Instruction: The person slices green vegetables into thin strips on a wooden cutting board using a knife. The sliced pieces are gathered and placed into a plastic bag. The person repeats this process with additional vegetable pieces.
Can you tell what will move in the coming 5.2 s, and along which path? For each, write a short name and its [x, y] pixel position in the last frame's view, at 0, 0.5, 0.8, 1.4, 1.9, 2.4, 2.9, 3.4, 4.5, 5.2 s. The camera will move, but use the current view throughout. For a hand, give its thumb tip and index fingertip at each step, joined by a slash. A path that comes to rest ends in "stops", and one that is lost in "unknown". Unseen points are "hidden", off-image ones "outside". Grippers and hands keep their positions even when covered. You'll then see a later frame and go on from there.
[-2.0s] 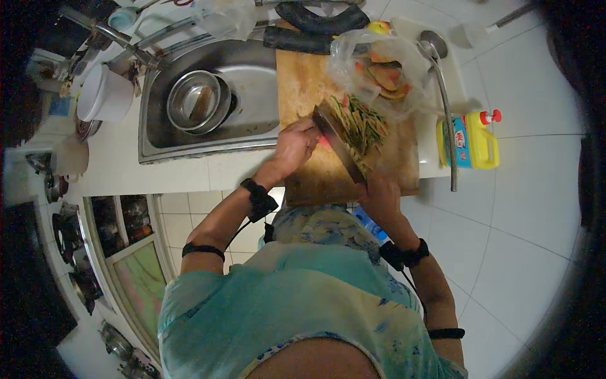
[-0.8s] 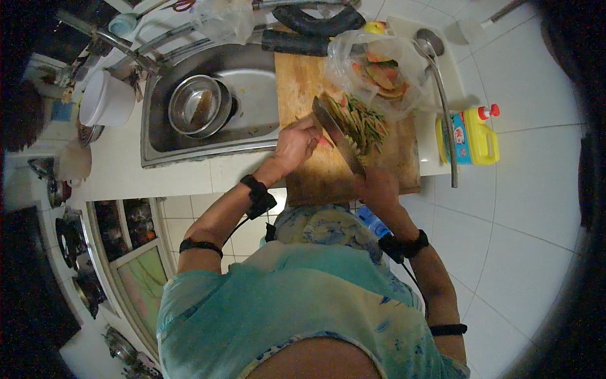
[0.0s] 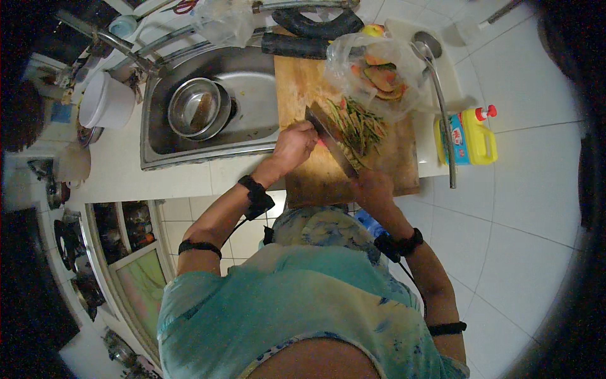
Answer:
kitchen cleaver: [331, 143] [328, 139] [331, 143] [336, 149] [336, 150] [331, 145] [327, 135] [331, 143] [349, 148] [342, 150]
left hand: [310, 143]/[314, 139] [310, 139]/[312, 137] [312, 143]/[316, 139] [310, 139]/[314, 135] [307, 140]/[309, 139] [306, 141]/[306, 141] [308, 139]/[309, 139] [308, 140]/[308, 141] [359, 94]/[369, 88] [379, 96]/[393, 86]
right hand: [353, 180]/[362, 182] [348, 182]/[356, 179] [351, 183]/[358, 181] [354, 190]/[364, 190] [355, 188]/[358, 181] [352, 182]/[362, 183] [346, 174]/[353, 172] [349, 179]/[354, 167] [369, 187]/[375, 189] [366, 185]/[374, 186]

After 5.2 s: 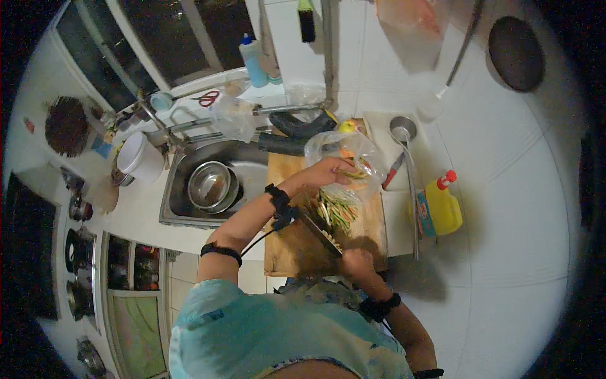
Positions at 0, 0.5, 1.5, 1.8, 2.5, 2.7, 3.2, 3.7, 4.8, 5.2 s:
kitchen cleaver: [319, 232] [320, 228] [332, 222] [319, 230] [316, 230] [312, 229] [312, 219] [303, 226] [309, 229] [303, 221]
watermelon rind piece: [354, 172] [288, 156] [272, 206] [271, 206] [300, 231] [298, 230] [300, 228] [297, 229] [299, 230] [294, 230]
watermelon rind piece: hidden [288, 159] [208, 233] stops
left hand: [346, 184]/[359, 174] [264, 177]/[272, 158] [289, 235]/[287, 217] [279, 237]/[277, 217] [297, 243]/[299, 237] [296, 242]/[297, 236] [299, 240]/[298, 232] [300, 239]/[298, 232] [300, 238]/[299, 235] [295, 245]/[294, 236]
right hand: [339, 263]/[348, 264] [340, 257]/[350, 256] [347, 254]/[354, 252] [338, 259]/[345, 258] [344, 258]/[352, 257] [341, 258]/[348, 259] [345, 244]/[351, 244] [330, 253]/[338, 254] [335, 259]/[343, 256] [333, 246]/[342, 246]

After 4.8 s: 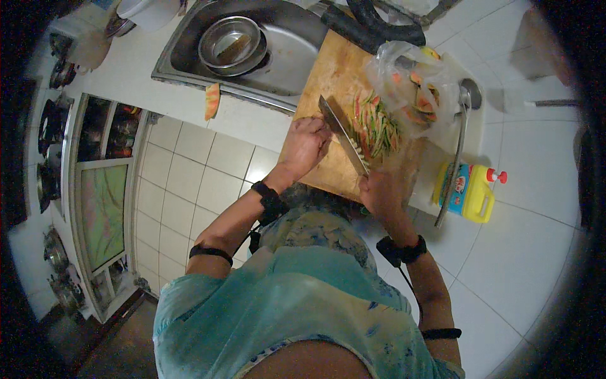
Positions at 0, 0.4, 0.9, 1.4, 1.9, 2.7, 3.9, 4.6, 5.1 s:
kitchen cleaver: [343, 135] [340, 124] [339, 137] [338, 132] [332, 125] [327, 125] [325, 134] [375, 123] [344, 142]
watermelon rind piece: [329, 131] [323, 129] [319, 123] [323, 126] [320, 124] [322, 129] hidden hidden hidden
watermelon rind piece: [212, 100] [212, 100] [212, 100] [212, 100] [212, 100] [212, 100] [210, 99] [257, 87] [324, 134]
left hand: [328, 141]/[327, 137] [320, 147]/[324, 137] [312, 136]/[313, 129] [316, 133]/[322, 124] [313, 130]/[322, 119] [316, 136]/[322, 128] [244, 105]/[241, 94] [250, 97]/[253, 86] [311, 150]/[323, 141]
right hand: [360, 183]/[368, 183] [365, 168]/[372, 173] [365, 183]/[371, 184] [365, 173]/[372, 176] [352, 177]/[361, 178] [346, 176]/[353, 179] [345, 177]/[353, 182] [380, 170]/[384, 171] [361, 189]/[369, 179]

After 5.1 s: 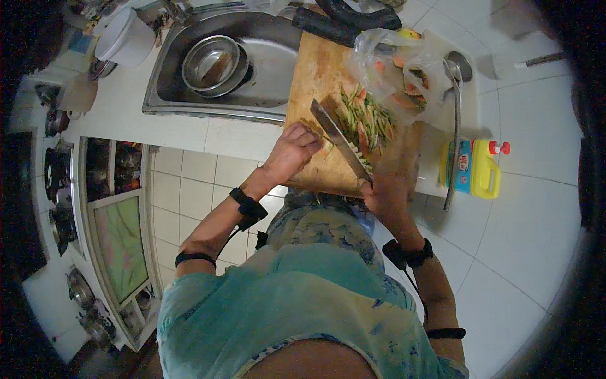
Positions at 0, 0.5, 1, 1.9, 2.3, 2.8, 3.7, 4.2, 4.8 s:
kitchen cleaver: [340, 141] [333, 144] [335, 129] [337, 145] [332, 135] [333, 129] [332, 147] [322, 135] [324, 139]
left hand: [308, 155]/[319, 145] [310, 155]/[318, 148] [313, 155]/[320, 146] [314, 153]/[325, 144] [315, 151]/[320, 143] [316, 150]/[321, 144] [303, 143]/[308, 137] [303, 142]/[310, 134] [309, 139]/[311, 134]
right hand: [365, 185]/[371, 174] [355, 190]/[363, 190] [354, 179]/[361, 178] [355, 187]/[363, 191] [353, 182]/[361, 184] [350, 173]/[355, 171] [352, 191]/[361, 191] [340, 172]/[346, 165] [344, 181]/[352, 183]

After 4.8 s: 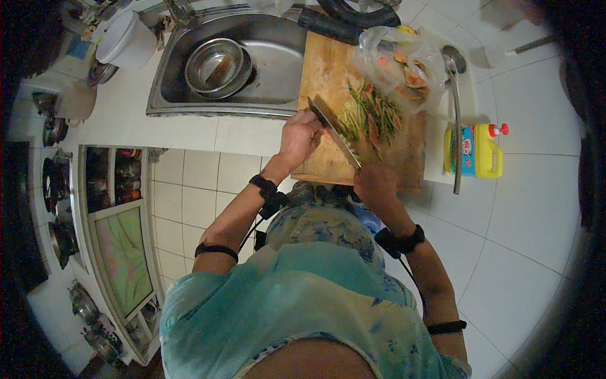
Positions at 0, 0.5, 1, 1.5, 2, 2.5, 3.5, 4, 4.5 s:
kitchen cleaver: [334, 133] [321, 120] [336, 125] [334, 132] [330, 125] [329, 122] [393, 113] [421, 127] [415, 134]
bunch of watermelon rind pieces: hidden hidden hidden hidden hidden hidden [435, 78] [435, 78] [410, 75]
left hand: [319, 134]/[321, 129] [318, 131]/[319, 126] [322, 139]/[324, 132] [314, 132]/[319, 125] [316, 132]/[320, 125] [315, 133]/[317, 131] [354, 88]/[361, 80] [379, 106]/[368, 100] [384, 97]/[385, 95]
right hand: [357, 173]/[364, 174] [348, 164]/[349, 156] [360, 167]/[364, 149] [359, 170]/[366, 169] [355, 165]/[362, 165] [353, 159]/[360, 161] [403, 159]/[407, 158] [421, 166]/[424, 172] [416, 172]/[418, 176]

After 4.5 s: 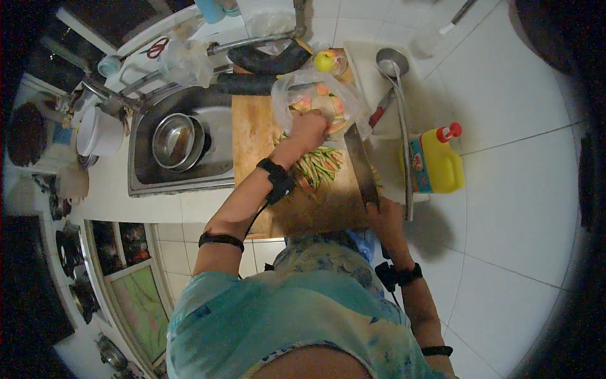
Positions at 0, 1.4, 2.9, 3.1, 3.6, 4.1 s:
kitchen cleaver: [362, 164] [360, 164] [362, 164] [371, 158] stops
bunch of watermelon rind pieces: [324, 112] [246, 111] [254, 133] stops
left hand: [321, 134]/[322, 132] [237, 124]/[231, 123] [255, 123]/[251, 116] [298, 115]/[298, 106] [344, 127]/[338, 120] [336, 123]/[332, 120]

